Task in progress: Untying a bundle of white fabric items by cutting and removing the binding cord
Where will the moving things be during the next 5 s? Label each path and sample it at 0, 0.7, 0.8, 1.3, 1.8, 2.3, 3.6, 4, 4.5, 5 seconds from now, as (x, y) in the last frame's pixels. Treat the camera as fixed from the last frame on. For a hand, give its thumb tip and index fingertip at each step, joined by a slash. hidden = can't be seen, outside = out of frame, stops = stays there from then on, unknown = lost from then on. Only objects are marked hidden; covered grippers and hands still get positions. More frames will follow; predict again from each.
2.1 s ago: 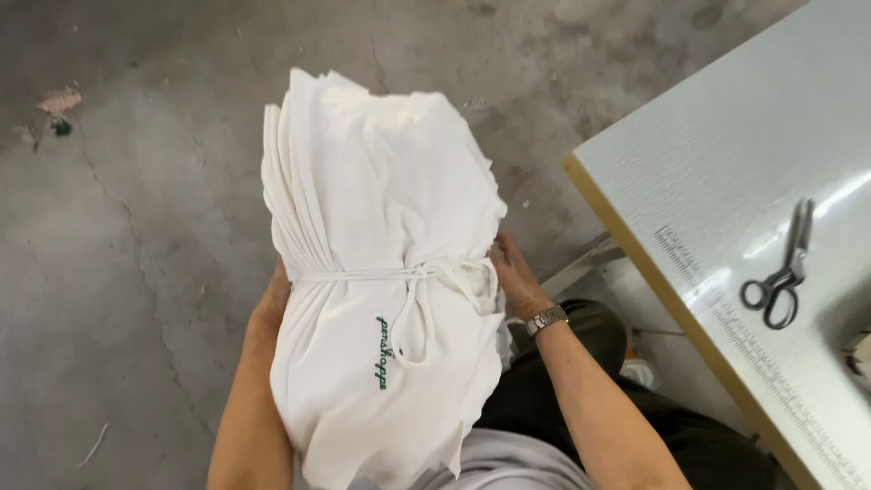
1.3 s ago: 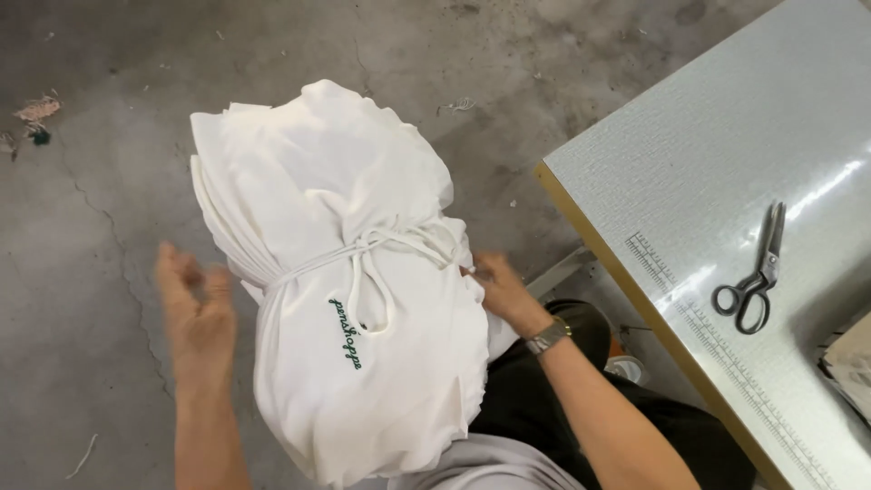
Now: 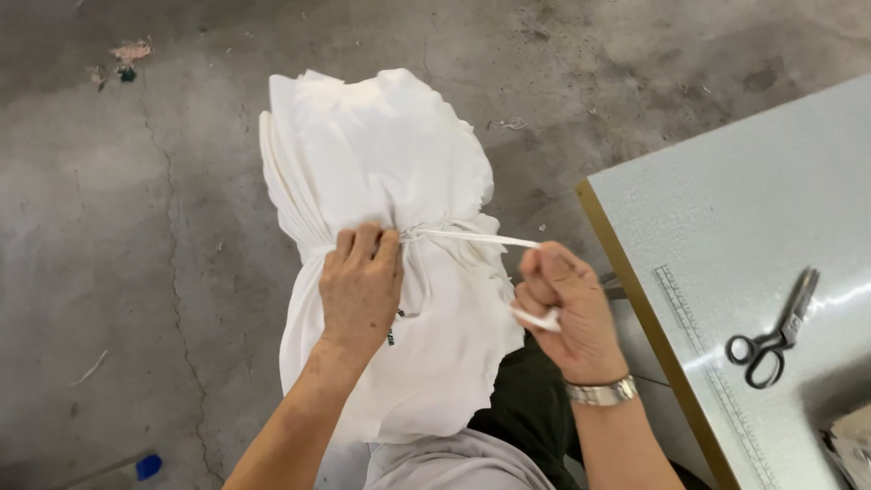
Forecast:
white binding cord: (415, 234) (428, 245) (419, 239) (410, 247) (449, 239) (437, 241) (451, 238) (444, 248) (436, 246) (436, 246)
left hand: (391, 246)/(390, 238) (413, 243)/(417, 231) (405, 212)/(397, 226) (289, 174)/(286, 173) (443, 248)/(449, 231) (436, 240)/(437, 240) (437, 253)/(440, 240) (442, 246)/(440, 250) (443, 253)/(441, 246) (438, 256)/(439, 250)
right hand: (540, 249)/(517, 272) (445, 236)/(457, 224) (456, 233)/(454, 244) (476, 302)/(497, 340) (536, 168)/(511, 192) (455, 250)/(460, 244) (563, 228)/(553, 244) (542, 342)/(518, 362) (467, 245)/(468, 232) (465, 244)/(461, 233)

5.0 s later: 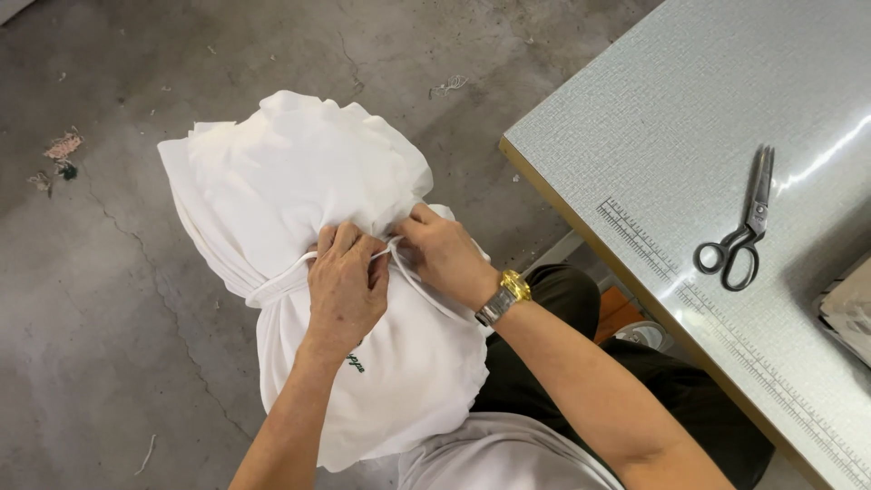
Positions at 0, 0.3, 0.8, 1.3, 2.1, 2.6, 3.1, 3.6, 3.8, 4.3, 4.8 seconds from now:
black-handled metal scissors: (749, 227) (749, 227) (749, 227) (747, 215) (510, 267) (442, 303) (440, 295) (503, 208) (461, 219) (426, 252) (444, 294)
left hand: (382, 265)/(379, 259) (382, 265)/(381, 260) (386, 256)/(389, 263) (402, 259)/(390, 265) (381, 255)/(375, 268) (392, 259)/(384, 261) (394, 250)/(388, 254) (395, 251)/(389, 255) (394, 245)/(385, 252) stops
right hand: (402, 244)/(394, 235) (400, 234)/(404, 254) (467, 221)/(465, 245) (718, 235)/(734, 216) (512, 275)/(491, 257) (412, 267)/(412, 280) (412, 264)/(409, 276) (480, 181)/(475, 209) (458, 220)/(452, 234) (420, 249)/(405, 244) (417, 256)/(411, 266)

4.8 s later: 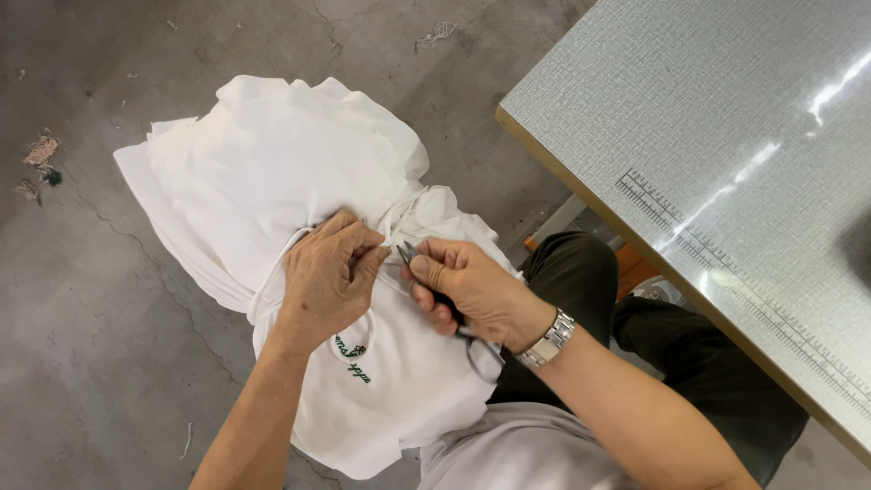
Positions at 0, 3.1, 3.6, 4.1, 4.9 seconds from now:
white binding cord: (388, 245) hidden hidden hidden (383, 268)
black-handled metal scissors: (444, 302) hidden hidden hidden (449, 364)

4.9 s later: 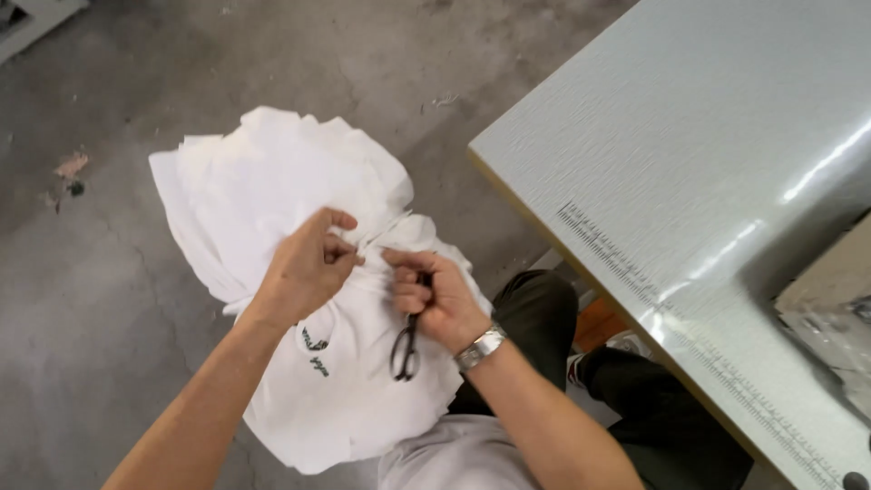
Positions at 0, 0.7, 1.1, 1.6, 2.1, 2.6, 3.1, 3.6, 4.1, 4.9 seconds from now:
white binding cord: (367, 250) (387, 240) (319, 257) (310, 263) (305, 262) (320, 266) (382, 246) (379, 262) (383, 263) (305, 276)
black-handled metal scissors: (411, 324) (430, 281) (444, 266) (384, 205) (395, 218) (436, 222) (419, 210) (377, 224) (370, 228) (364, 237)
left hand: (353, 265)/(355, 229) (384, 256)/(379, 243) (381, 258)/(375, 247) (365, 265)/(370, 240) (360, 267)/(362, 236) (377, 270)/(379, 272) (386, 269)/(376, 266) (377, 271)/(385, 261) (382, 255)/(382, 253) (386, 268)/(381, 263)
right hand: (395, 257)/(400, 263) (446, 319)/(424, 252) (419, 309)/(409, 252) (367, 230)/(367, 229) (370, 241)/(384, 247) (407, 235)/(428, 245) (402, 241)/(418, 229) (393, 260)/(399, 253) (397, 269)/(401, 260) (401, 262)/(388, 271)

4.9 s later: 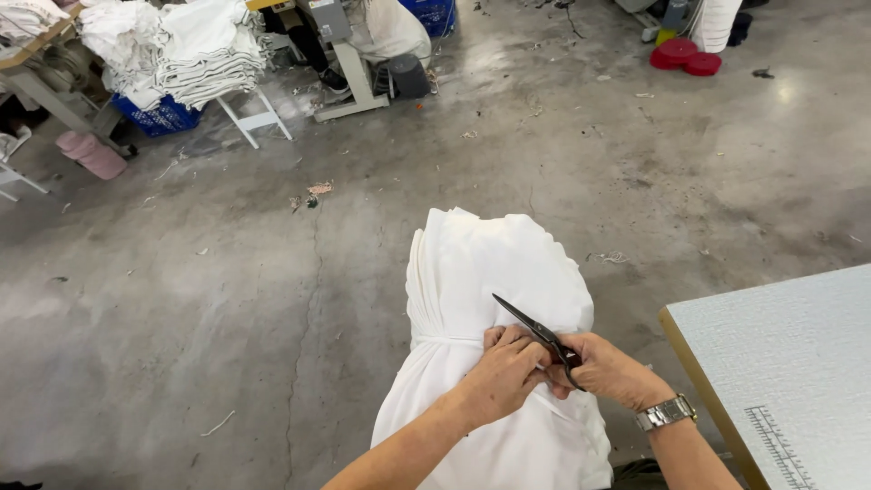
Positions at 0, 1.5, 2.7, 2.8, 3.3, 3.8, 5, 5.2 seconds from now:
black-handled metal scissors: (543, 338) (560, 330) (550, 318) (544, 320) (554, 321) (536, 328) (549, 314) (544, 326)
right hand: (565, 374)/(552, 376) (544, 361)/(551, 370) (564, 374)/(547, 359) (562, 376)/(553, 366) (561, 373)/(557, 368) (562, 377)/(552, 367) (555, 349)/(550, 343) (561, 362)/(551, 347)

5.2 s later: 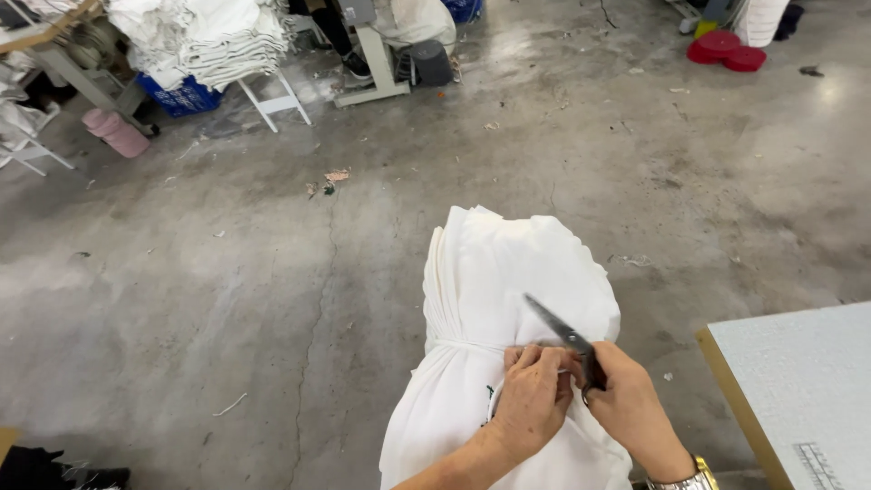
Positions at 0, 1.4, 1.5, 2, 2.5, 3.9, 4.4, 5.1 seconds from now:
white binding cord: (501, 353) (503, 354) (504, 352) (500, 355) (499, 353) (505, 351) (506, 350) (569, 356)
black-handled metal scissors: (572, 340) (579, 335) (579, 328) (576, 336) (565, 339) (773, 404) (869, 464) outside
left hand: (559, 386)/(571, 371) (558, 380)/(565, 380) (559, 385)/(564, 385) (565, 373)/(563, 388) (562, 395)/(560, 382) (544, 393)/(558, 378) (543, 384)/(558, 374) (547, 372)/(549, 362)
right hand: (588, 379)/(578, 363) (593, 381)/(590, 374) (589, 381)/(581, 377) (592, 388)/(584, 379) (583, 389)/(574, 381) (718, 432)/(742, 406) unknown

